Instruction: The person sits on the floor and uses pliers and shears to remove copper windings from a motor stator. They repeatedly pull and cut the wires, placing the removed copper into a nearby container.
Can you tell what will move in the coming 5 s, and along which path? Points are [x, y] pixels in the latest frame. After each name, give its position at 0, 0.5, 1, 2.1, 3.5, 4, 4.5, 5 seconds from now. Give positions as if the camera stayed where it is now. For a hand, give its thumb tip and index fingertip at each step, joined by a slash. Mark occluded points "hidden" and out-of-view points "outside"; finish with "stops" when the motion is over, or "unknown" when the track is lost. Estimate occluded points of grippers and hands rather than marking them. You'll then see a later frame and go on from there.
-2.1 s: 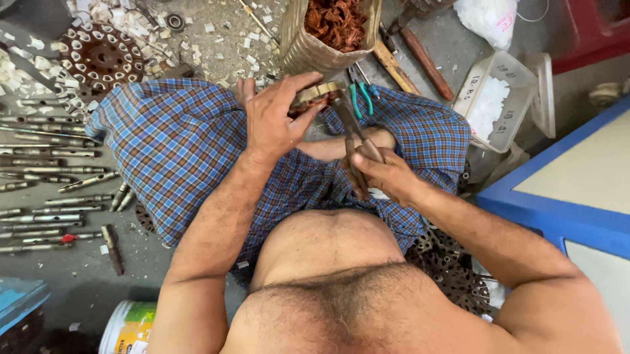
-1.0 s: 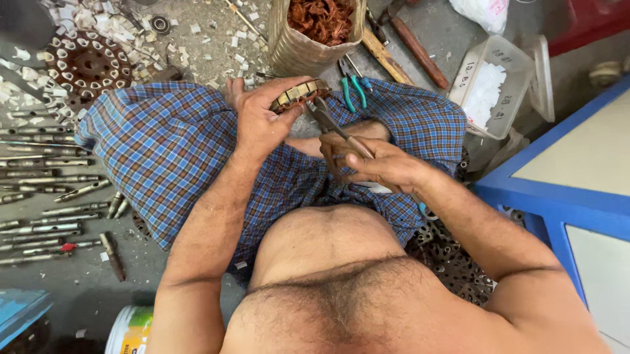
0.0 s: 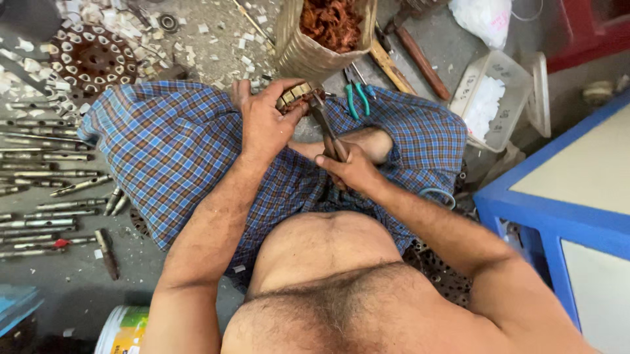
large rusty cutting pliers: [328, 135] [324, 139] [331, 135] [332, 134] [328, 127] [324, 135] [333, 137] [342, 131]
left hand: [308, 99]/[301, 77] [303, 98]/[285, 80] [291, 107]/[291, 83] [307, 99]/[301, 75] [301, 98]/[293, 76] [299, 98]/[284, 80] [285, 106]/[291, 88] [312, 125]/[309, 72]
right hand: [321, 156]/[333, 156] [341, 161]/[322, 147] [342, 155]/[333, 139] [342, 150]/[330, 155] [324, 146]/[336, 145] [333, 163]/[321, 146] [339, 156]/[331, 139] [348, 157]/[336, 170]

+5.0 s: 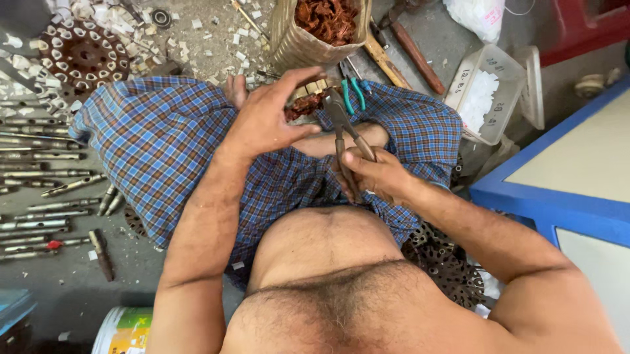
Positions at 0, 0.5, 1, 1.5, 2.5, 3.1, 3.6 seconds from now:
motor stator with copper windings: [309, 96] [291, 87] [295, 90] [298, 94] [291, 98] [263, 84] [236, 80]
large rusty cutting pliers: [344, 133] [332, 122] [327, 133] [329, 132] [319, 133] [333, 144] [345, 101]
left hand: [314, 126]/[312, 74] [302, 98]/[296, 72] [302, 101]/[295, 76] [304, 104]/[303, 78] [289, 102]/[298, 76] [271, 83]/[254, 56] [225, 80]/[224, 68]
right hand: [349, 158]/[337, 171] [329, 145]/[334, 151] [336, 153]/[323, 159] [346, 157]/[331, 140] [313, 158]/[324, 157] [340, 165]/[333, 164] [354, 128]/[362, 106]

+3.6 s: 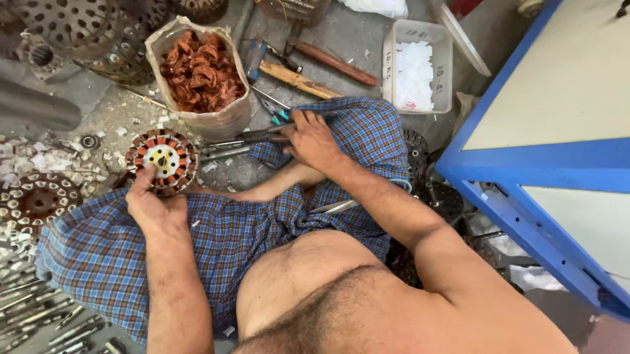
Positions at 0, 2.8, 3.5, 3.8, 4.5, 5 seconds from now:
motor stator with copper windings: [162, 161] [163, 163] [174, 119] [176, 123] [193, 128] [218, 126]
large rusty cutting pliers: [268, 135] [274, 112] stops
blue-handled scissors: [349, 204] [288, 149] [279, 155] [278, 159] [281, 162] [285, 166]
left hand: [150, 166]/[148, 155] [139, 133]/[149, 119] [186, 132]/[165, 114] [184, 136]/[175, 114] [198, 138]/[177, 119] [218, 137]/[192, 127]
right hand: [288, 153]/[286, 132] [323, 167]/[299, 138] [291, 192]/[271, 145] [289, 202]/[264, 147] [290, 205]/[271, 152] [291, 206]/[276, 156]

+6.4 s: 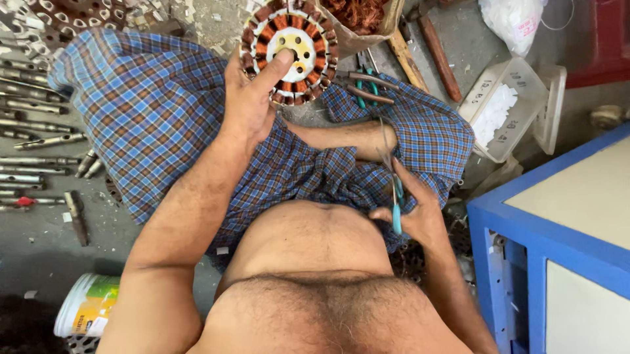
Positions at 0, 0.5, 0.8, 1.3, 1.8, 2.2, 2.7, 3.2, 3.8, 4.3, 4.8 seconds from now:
motor stator with copper windings: [289, 51] [307, 58] [316, 69] [288, 37] [248, 22] [242, 9] [244, 13] [257, 12] [268, 23] [290, 37] [304, 39]
blue-handled scissors: [392, 177] [385, 145] [381, 145] [368, 162] [387, 196] stops
teal-handled long-nose pliers: [365, 83] [365, 83] [365, 83] [365, 83] [365, 83] [364, 70] [378, 59] [329, 168] [337, 110] [331, 106] [331, 127]
left hand: [285, 55]/[276, 26] [301, 66]/[276, 30] [309, 76]/[305, 43] [289, 47]/[290, 18] [257, 34]/[225, 0] [239, 22]/outside [253, 28]/outside [258, 30]/[235, 3] [269, 32]/[257, 12] [288, 47]/[278, 23] [292, 49]/[306, 21]
right hand: [370, 217]/[394, 157] [361, 191]/[382, 131] [364, 191]/[380, 137] [354, 205]/[360, 146] [383, 182]/[365, 155] [355, 69]/[375, 64] [369, 65]/[380, 57] [322, 171]/[318, 153] [325, 120]/[343, 124] [325, 116]/[329, 129] [348, 121]/[340, 152]

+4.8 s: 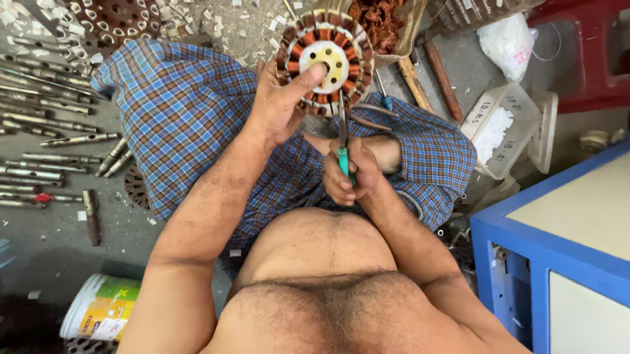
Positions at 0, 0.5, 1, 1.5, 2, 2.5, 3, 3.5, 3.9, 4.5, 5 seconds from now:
motor stator with copper windings: [324, 64] [299, 60] [316, 72] [325, 83] [315, 64] [311, 64] [324, 79] [332, 91] [336, 87] [315, 67] [325, 77]
teal-handled long-nose pliers: [343, 143] [338, 145] [362, 134] [352, 155] [326, 145] [362, 143] [354, 150] [343, 159] [352, 161] [343, 154] [351, 145]
left hand: [314, 71]/[325, 50] [305, 68]/[293, 48] [320, 82]/[307, 52] [325, 95]/[316, 61] [312, 77]/[305, 51] [313, 76]/[302, 53] [319, 90]/[307, 62] [327, 99]/[318, 72] [325, 85]/[332, 61] [314, 80]/[293, 55] [320, 88]/[294, 63]
right hand: [358, 138]/[350, 166] [337, 163]/[329, 165] [353, 150]/[362, 161] [361, 151]/[359, 183] [329, 151]/[317, 168] [354, 155]/[359, 156] [353, 151]/[350, 175] [358, 158]/[350, 188] [367, 151]/[363, 182] [338, 173]/[333, 172] [341, 153]/[340, 171]

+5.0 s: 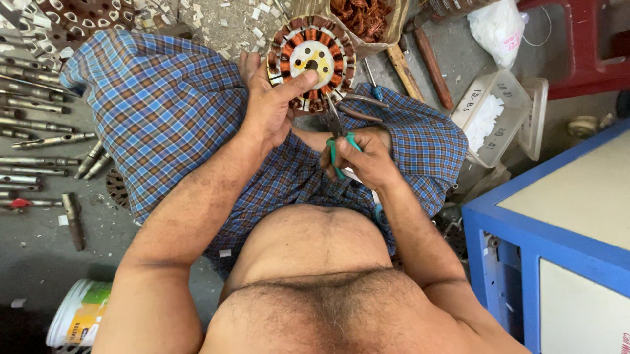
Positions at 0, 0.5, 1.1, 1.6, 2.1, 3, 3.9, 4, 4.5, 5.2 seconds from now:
motor stator with copper windings: [311, 64] [328, 71] [299, 59] [312, 72] [317, 86] [298, 60] [311, 73] [311, 76] [328, 73] [306, 61]
teal-handled long-nose pliers: [340, 136] [343, 150] [327, 155] [361, 134] [343, 152] [337, 148] [347, 142] [347, 142] [347, 150] [362, 139]
left hand: [306, 76]/[279, 50] [319, 82]/[314, 49] [298, 69]/[288, 41] [311, 81]/[295, 46] [315, 93]/[312, 65] [299, 71]/[278, 43] [304, 83]/[273, 52] [309, 86]/[278, 52] [309, 82]/[309, 49] [301, 75]/[289, 41]
right hand: [330, 144]/[330, 162] [358, 139]/[356, 174] [323, 170]/[315, 171] [350, 146]/[354, 155] [347, 153]/[350, 181] [334, 165]/[328, 162] [341, 150]/[340, 164] [337, 153]/[338, 159] [356, 152]/[356, 177] [352, 152]/[354, 151]

